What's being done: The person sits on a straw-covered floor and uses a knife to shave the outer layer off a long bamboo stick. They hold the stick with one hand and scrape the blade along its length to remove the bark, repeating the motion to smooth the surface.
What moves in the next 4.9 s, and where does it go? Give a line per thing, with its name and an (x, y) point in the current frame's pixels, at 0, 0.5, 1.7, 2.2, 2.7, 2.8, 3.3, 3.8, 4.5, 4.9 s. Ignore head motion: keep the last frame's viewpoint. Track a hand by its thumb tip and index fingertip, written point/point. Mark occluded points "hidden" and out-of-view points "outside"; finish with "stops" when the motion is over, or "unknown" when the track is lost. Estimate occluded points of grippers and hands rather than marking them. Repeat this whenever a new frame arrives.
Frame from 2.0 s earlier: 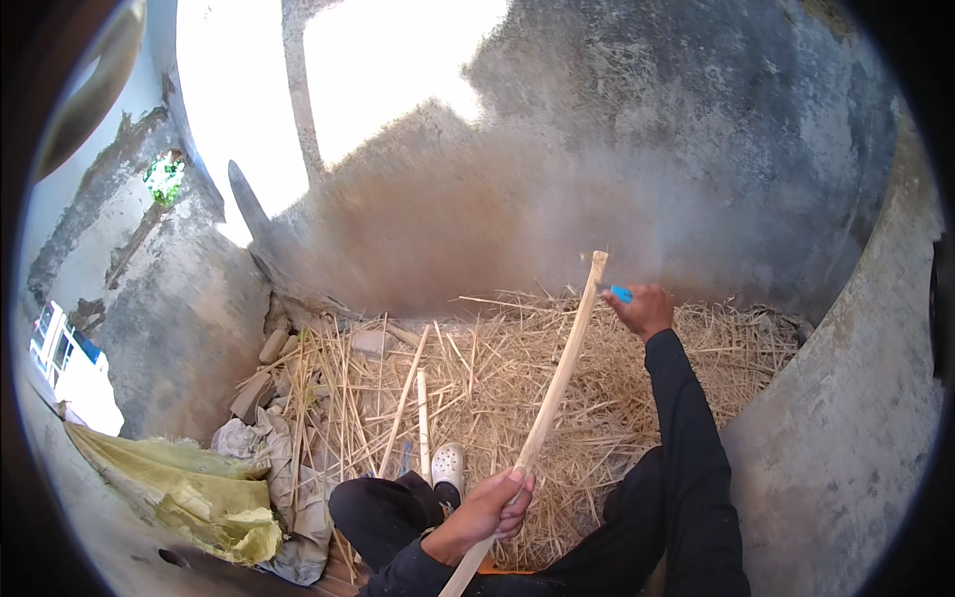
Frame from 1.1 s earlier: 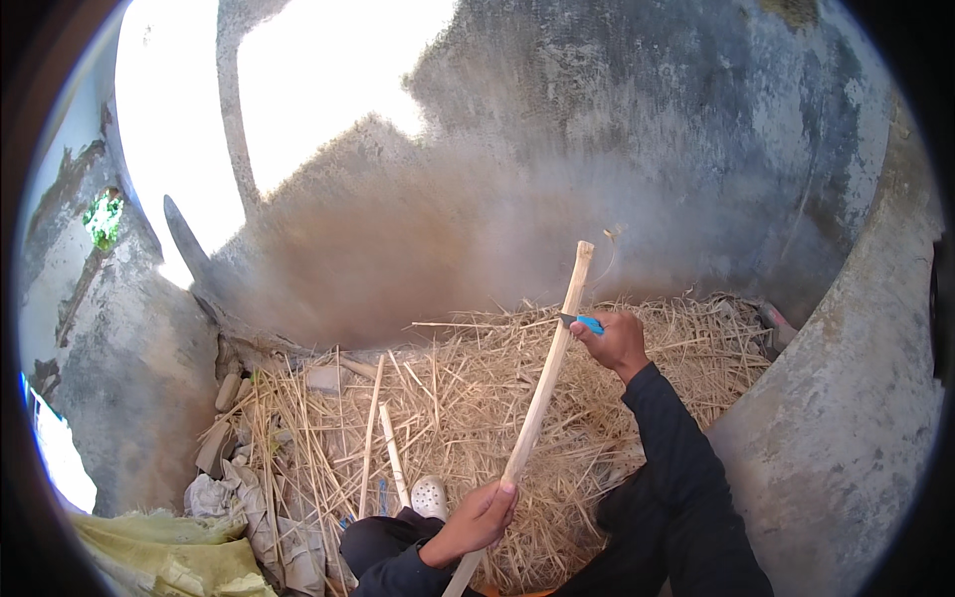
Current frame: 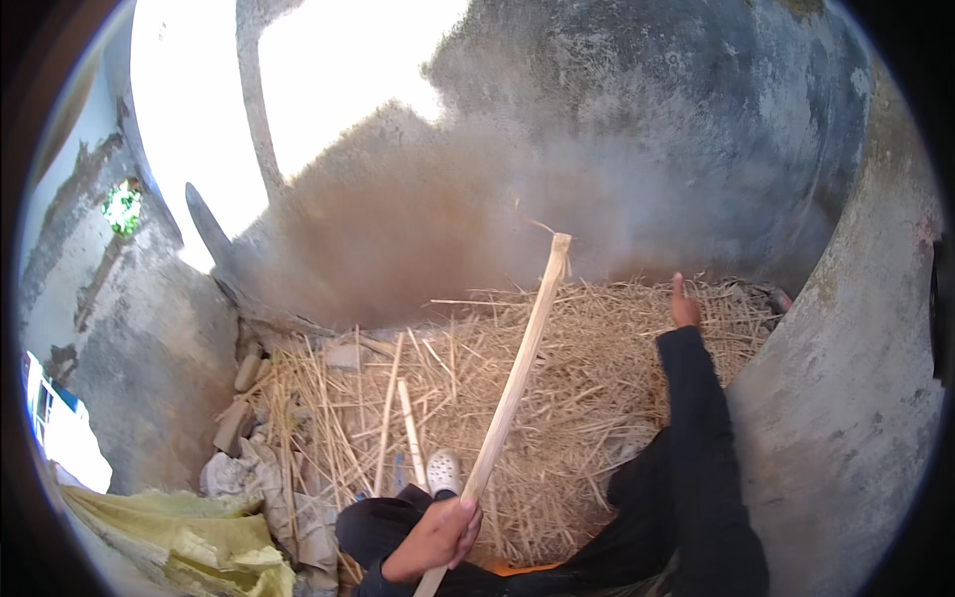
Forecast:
long bamboo stick: (503, 413) (522, 405) (502, 404) (512, 411) (536, 420) (530, 421) (542, 444) (510, 438) (491, 426) (485, 430)
blue-handled knife: (589, 301) (585, 311) (538, 375) (550, 353) (582, 300) (576, 300) (599, 289) (606, 299) (511, 425) (510, 437)
left hand: (476, 494)/(477, 526) (498, 491)/(504, 524) (486, 450)/(503, 471) (495, 453)/(509, 475) (515, 484)/(525, 510) (518, 489)/(527, 514) (528, 491)/(534, 515) (494, 495)/(505, 519) (491, 473)/(500, 493) (481, 475)/(493, 491)
right hand: (658, 281)/(665, 309) (576, 314)/(595, 322) (518, 409)/(559, 392) (524, 377)/(561, 367) (557, 324)/(592, 319) (563, 306)/(594, 306) (598, 285)/(624, 299) (581, 292)/(601, 319) (498, 433)/(532, 412) (496, 457)/(534, 432)

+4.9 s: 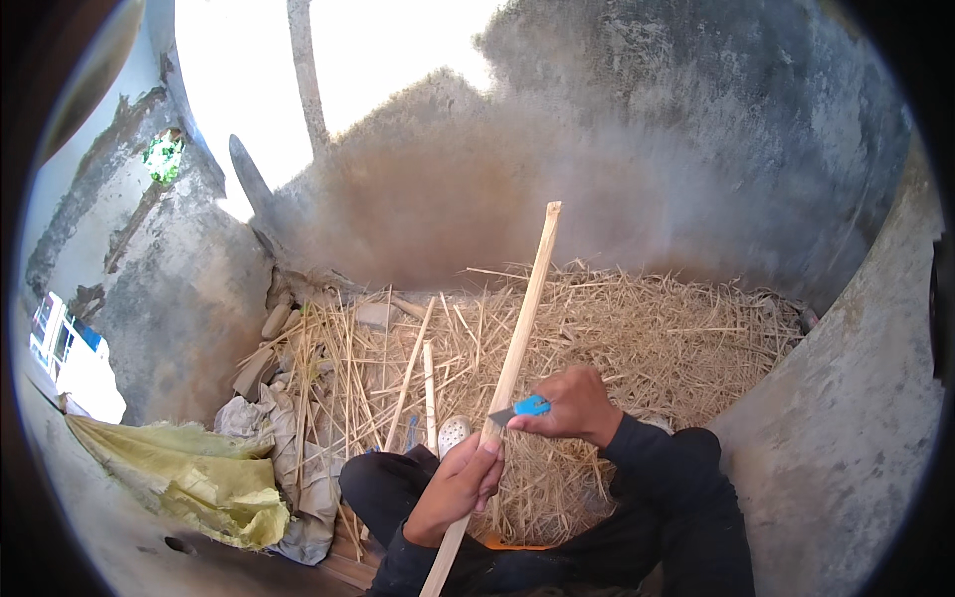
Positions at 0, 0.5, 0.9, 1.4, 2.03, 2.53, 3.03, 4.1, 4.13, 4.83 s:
long bamboo stick: (503, 396) (504, 404) (517, 411) (546, 418) (549, 447) (509, 431) (546, 419) (507, 400) (507, 399) (510, 409)
blue-handled knife: (527, 407) (535, 392) (577, 313) (629, 270) (630, 303) (620, 298) (608, 293) (533, 410) (533, 408) (540, 380)
left hand: (492, 439)/(501, 458) (495, 445)/(503, 465) (510, 462)/(512, 481) (521, 487)/(520, 508) (519, 506)/(518, 527) (479, 517)/(486, 538) (512, 507)/(515, 525) (499, 453)/(510, 468) (499, 454)/(509, 468) (501, 478)/(505, 492)
right hand: (510, 424)/(551, 406) (518, 409)/(559, 395) (563, 319)/(596, 331) (614, 268)/(638, 283) (616, 313)/(643, 302) (665, 256)/(668, 285) (596, 296)/(622, 308) (524, 424)/(564, 406) (520, 427)/(561, 407) (523, 393)/(561, 384)

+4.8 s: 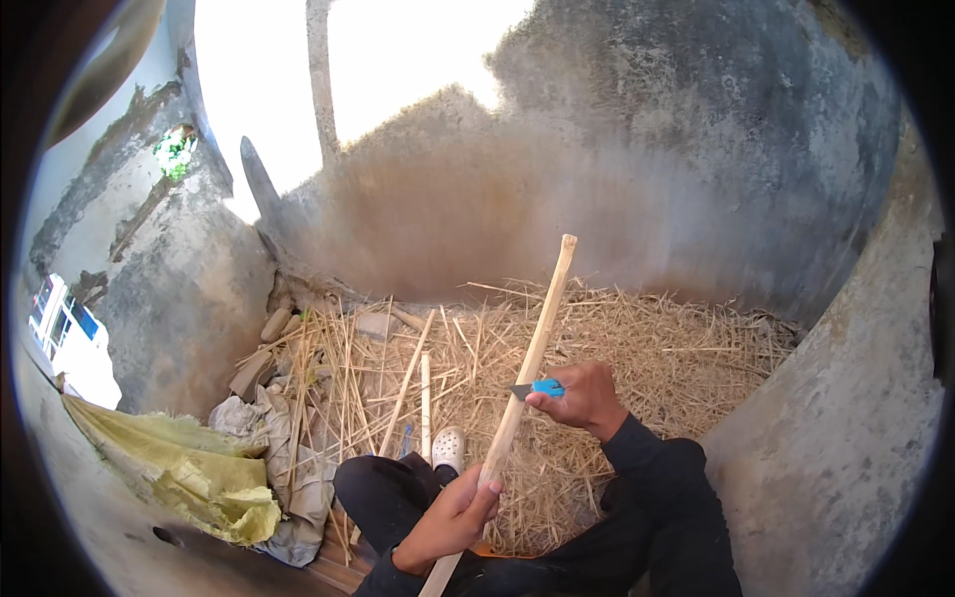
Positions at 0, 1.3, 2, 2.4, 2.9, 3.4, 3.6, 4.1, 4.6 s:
long bamboo stick: (512, 413) (515, 405) (525, 411) (564, 426) (507, 391) (502, 388) (505, 401) (539, 414) (528, 420)
blue-handled knife: (542, 388) (558, 358) (593, 310) (656, 278) (532, 415) (522, 402) (546, 366) (615, 288) hidden
left hand: (501, 479)/(503, 493) (505, 469)/(508, 480) (504, 491)/(502, 502) (516, 517)/(511, 525) (496, 447)/(505, 460) (492, 438)/(499, 452) (495, 452)/(500, 469) (515, 485)/(515, 504) (496, 511)/(498, 524)
right hand: (525, 399)/(562, 393) (539, 379)/(577, 381) (574, 314)/(601, 325) (643, 267)/(654, 298) (518, 425)/(564, 412) (506, 416)/(553, 401) (524, 383)/(572, 372) (597, 287)/(617, 302) (666, 256)/(668, 295)

